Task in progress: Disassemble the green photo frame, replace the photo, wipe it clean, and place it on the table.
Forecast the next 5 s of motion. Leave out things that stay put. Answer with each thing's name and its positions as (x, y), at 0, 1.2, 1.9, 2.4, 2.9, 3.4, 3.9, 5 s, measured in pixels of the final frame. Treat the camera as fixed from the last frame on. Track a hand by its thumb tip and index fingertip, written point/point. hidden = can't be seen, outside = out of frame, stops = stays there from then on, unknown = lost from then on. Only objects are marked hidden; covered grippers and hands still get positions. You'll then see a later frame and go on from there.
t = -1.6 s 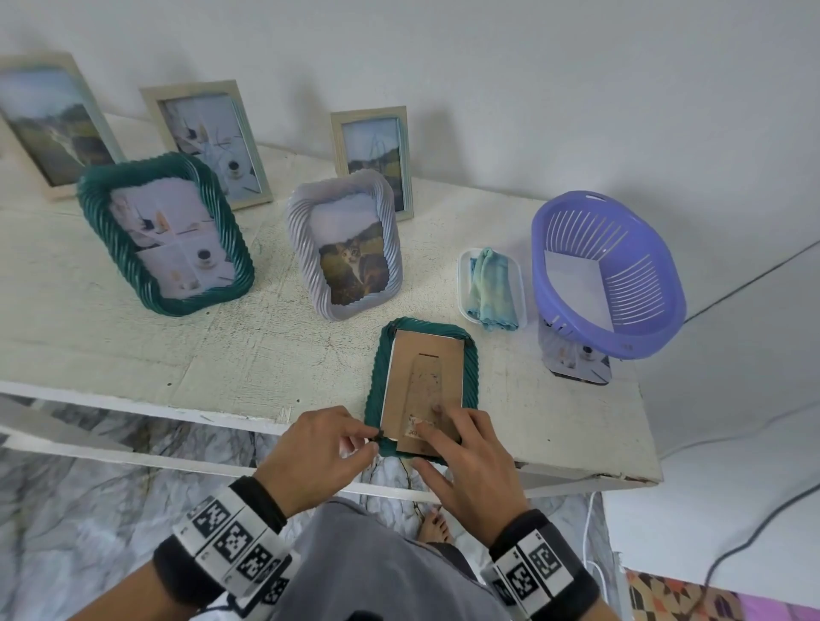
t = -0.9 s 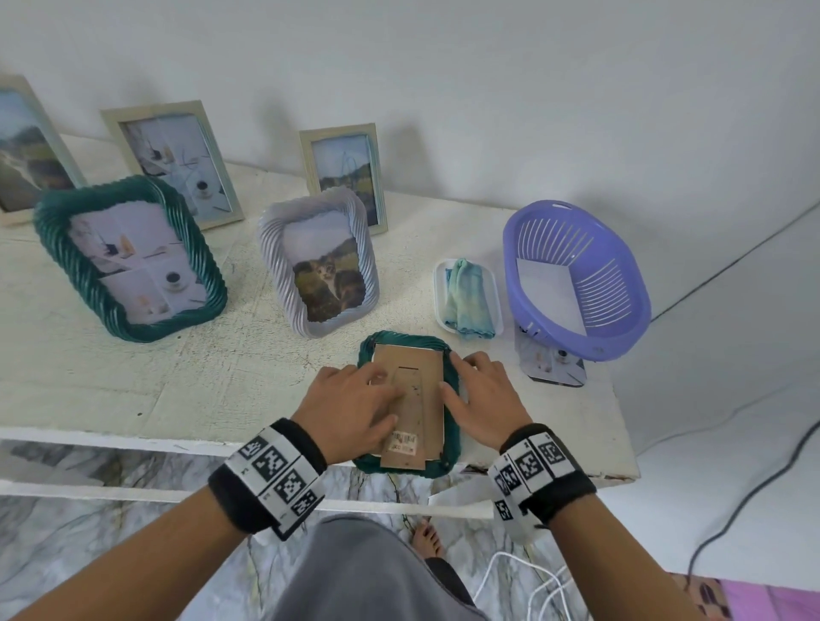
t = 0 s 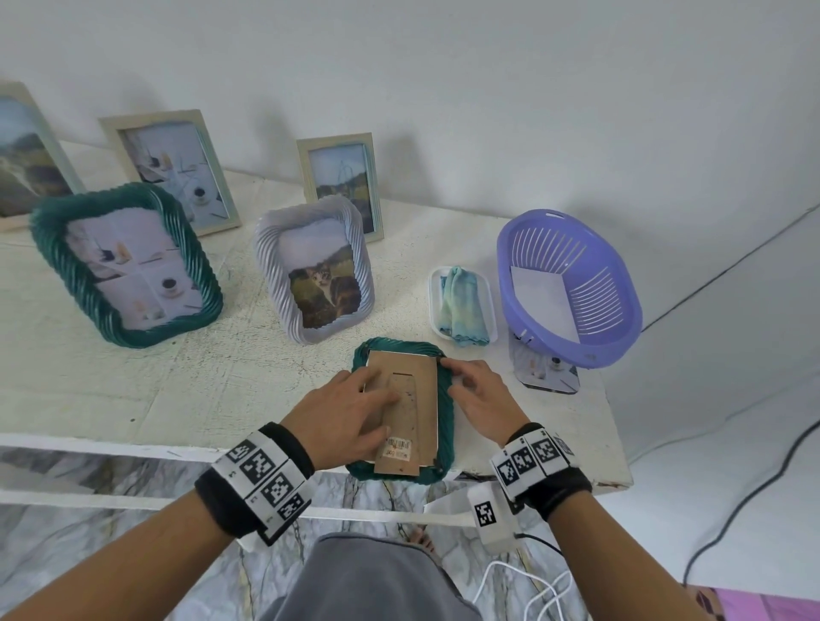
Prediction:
green rope-edged photo frame: (402, 410) (401, 410) (398, 409) (397, 409) (398, 408) (420, 403) (400, 421) (398, 420)
blue-green cleaning cloth: (463, 306) (463, 306) (463, 306) (463, 306) (463, 306) (463, 306) (463, 306) (412, 348)
left hand: (392, 428)/(399, 390) (396, 424)/(397, 393) (375, 375)/(364, 342) (380, 373)/(371, 350) (345, 334)/(357, 336) (367, 379)/(375, 359) (354, 401)/(359, 371) (354, 400)/(369, 370)
right hand: (448, 387)/(435, 361) (440, 390)/(435, 354) (403, 430)/(406, 381) (401, 431)/(404, 384) (385, 424)/(400, 389) (451, 387)/(438, 368) (444, 368)/(450, 361) (414, 360)/(404, 337)

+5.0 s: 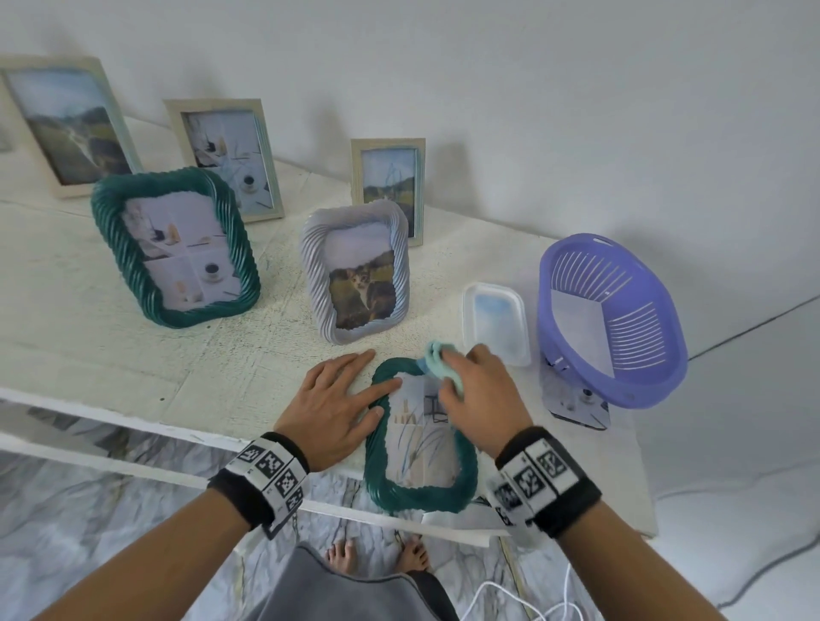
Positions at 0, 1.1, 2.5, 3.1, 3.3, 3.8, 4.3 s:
blue-green cleaning cloth: (443, 364) (423, 401) (432, 444) (413, 474) (426, 459) (444, 439) (437, 449)
right hand: (444, 376)/(436, 351) (436, 410)/(419, 387) (450, 454)/(430, 439) (431, 482)/(407, 477) (447, 462)/(425, 457) (465, 458)/(449, 439) (452, 468)/(444, 450)

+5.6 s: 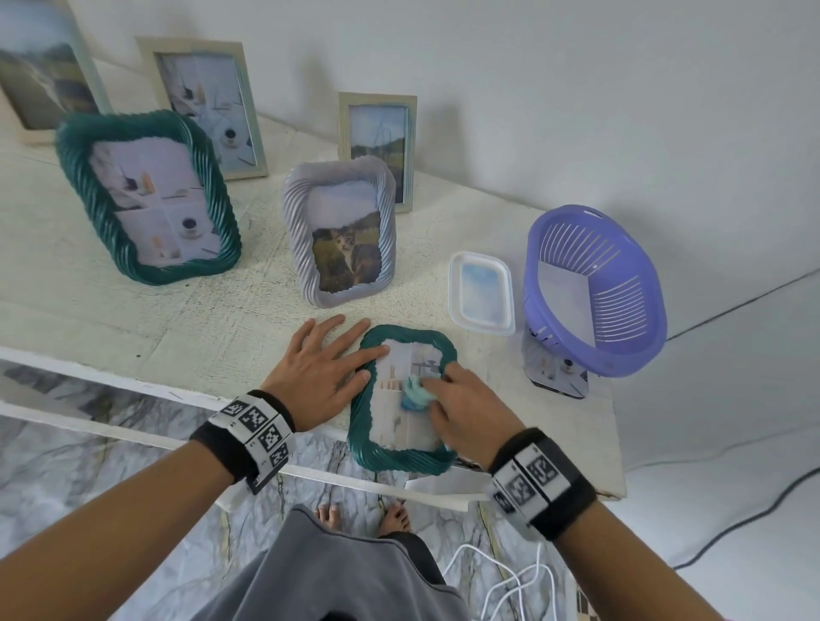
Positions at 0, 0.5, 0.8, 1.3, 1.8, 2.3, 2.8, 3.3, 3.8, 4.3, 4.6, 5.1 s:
green rope-edged photo frame: (404, 398) (405, 398) (407, 399) (401, 403) (402, 403) (402, 401) (405, 402) (405, 362) (413, 340) (482, 351) (411, 377) outside
blue-green cleaning cloth: (416, 392) (397, 418) (407, 355) (436, 375) (473, 272) (474, 269) (478, 295) stops
left hand: (366, 371)/(384, 347) (368, 371)/(385, 347) (367, 371)/(385, 347) (364, 369)/(385, 344) (365, 368)/(385, 344) (365, 370)/(384, 343) (379, 385)/(373, 363) (427, 350)/(406, 325) (454, 330)/(416, 282) (448, 312)/(417, 274) (330, 284)/(381, 306) outside
right hand: (431, 392)/(419, 384) (418, 429)/(396, 416) (423, 363)/(408, 349) (447, 376)/(426, 367) (463, 285)/(488, 268) (452, 303)/(471, 271) (447, 389)/(454, 364) (444, 354)/(427, 338) (468, 349)/(464, 334) (556, 302)/(499, 303) (480, 313)/(439, 329) (14, 179)/(30, 176)

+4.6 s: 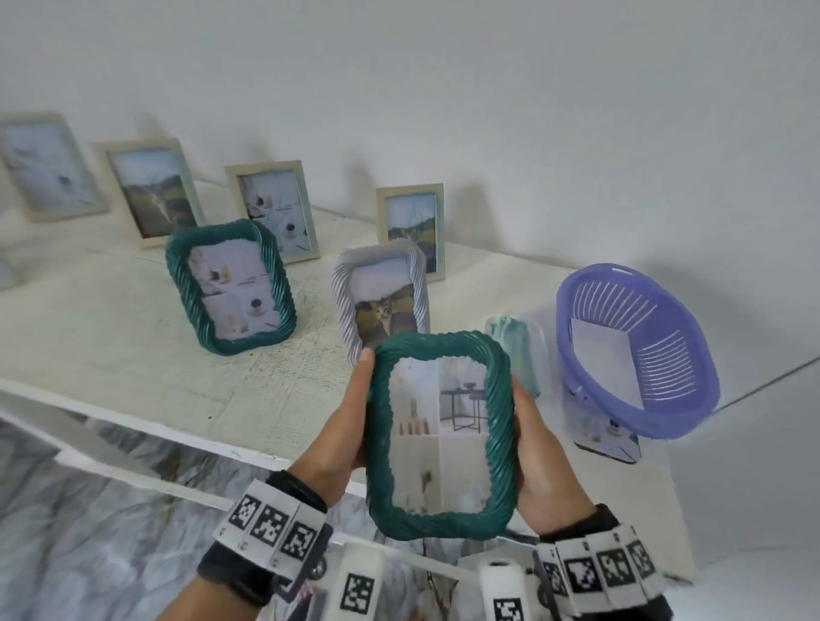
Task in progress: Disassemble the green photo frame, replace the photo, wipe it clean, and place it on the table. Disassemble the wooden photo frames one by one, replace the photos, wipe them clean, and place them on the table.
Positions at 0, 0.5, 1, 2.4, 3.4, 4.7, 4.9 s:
green rope-edged photo frame: (441, 435) (112, 346) (91, 261) (106, 267) stops
light wooden photo frame: (49, 166) (49, 166) (49, 166) outside (242, 300) (446, 439) (447, 447)
coffee collage photo print: (49, 166) (49, 166) (49, 166) outside (214, 290) hidden hidden
left hand: (366, 351)/(412, 368) outside/(56, 290) outside/(54, 223) outside (214, 286)/(218, 229) (397, 418)/(403, 409) (399, 427)/(402, 421)
right hand: (502, 373)/(466, 388) (138, 282)/(147, 277) (101, 234)/(110, 210) outside (317, 281)/(336, 254) (487, 446)/(478, 426) (478, 456)/(469, 441)

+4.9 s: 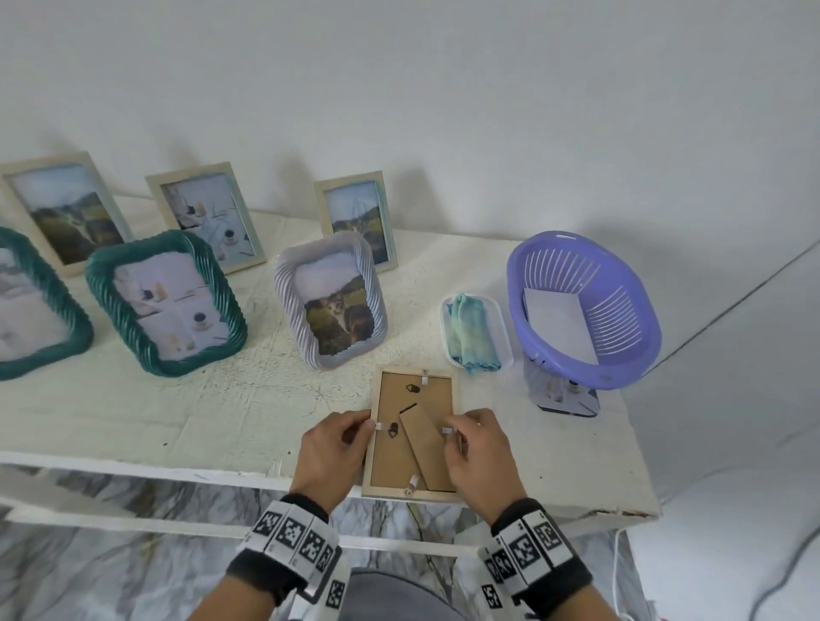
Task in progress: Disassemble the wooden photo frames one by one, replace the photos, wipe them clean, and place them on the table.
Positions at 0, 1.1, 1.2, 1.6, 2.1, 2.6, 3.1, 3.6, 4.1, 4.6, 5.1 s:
brown backing board with diagonal stand: (414, 433) (413, 436) (413, 437) (414, 437) (413, 436) (412, 437) (411, 436) (439, 425) (486, 441) (495, 428) (495, 428)
left hand: (368, 421)/(371, 415) (384, 416)/(366, 422) (383, 418)/(365, 422) (382, 421)/(368, 410) (382, 422)/(367, 411) (381, 423)/(372, 403) (377, 424)/(376, 395) (367, 421)/(370, 396) stops
right hand: (450, 436)/(440, 423) (450, 444)/(444, 404) (445, 426)/(445, 398) (423, 379)/(437, 375) (435, 380)/(435, 369) (400, 508)/(417, 501) (411, 472)/(435, 444) (440, 439)/(463, 430) (482, 455)/(505, 432) (368, 478)/(407, 388) (369, 469)/(412, 377)

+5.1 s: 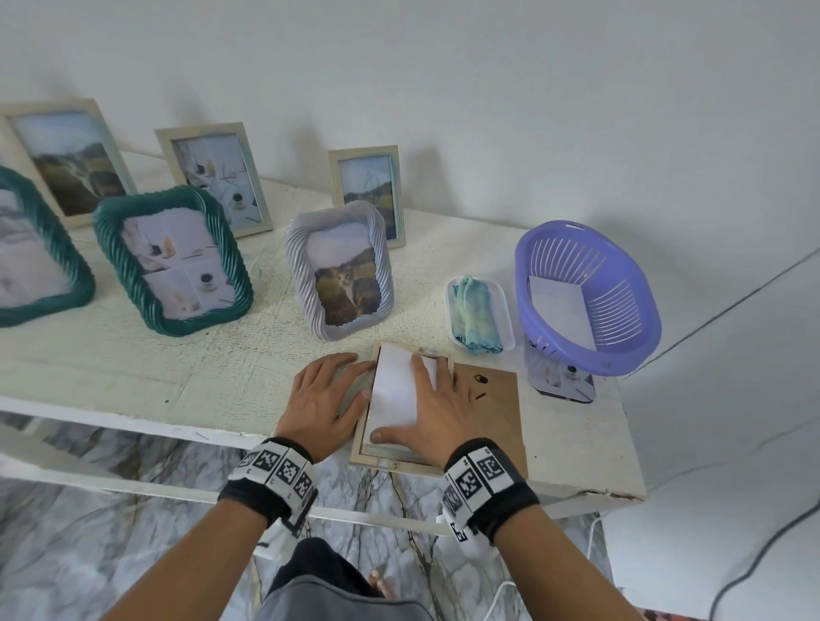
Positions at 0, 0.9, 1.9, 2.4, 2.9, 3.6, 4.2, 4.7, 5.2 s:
coffee collage photo print: (398, 396) (417, 363) (535, 355) (557, 373) (552, 379) stops
purple plastic basket: (588, 297) (588, 297) (606, 283) (609, 291) (599, 299) (592, 298) stops
white-backed photo print: (560, 312) (560, 312) (560, 312) (560, 312) (560, 312) (558, 319) (591, 246) (440, 317) (426, 404)
left hand: (364, 392)/(370, 364) (401, 355)/(397, 359) (519, 346)/(512, 338) (537, 350)/(526, 343) (524, 319)/(526, 321) (540, 313)/(524, 295) (520, 279)/(514, 265) (404, 313)/(407, 304) (361, 394)/(365, 367)
right hand: (370, 438)/(416, 353) (435, 369)/(465, 326) (610, 334)/(608, 322) (603, 355)/(598, 343) (594, 357)/(580, 346) (555, 314)/(553, 288) (604, 196)/(586, 189) (483, 286)/(493, 264) (458, 403)/(455, 401)

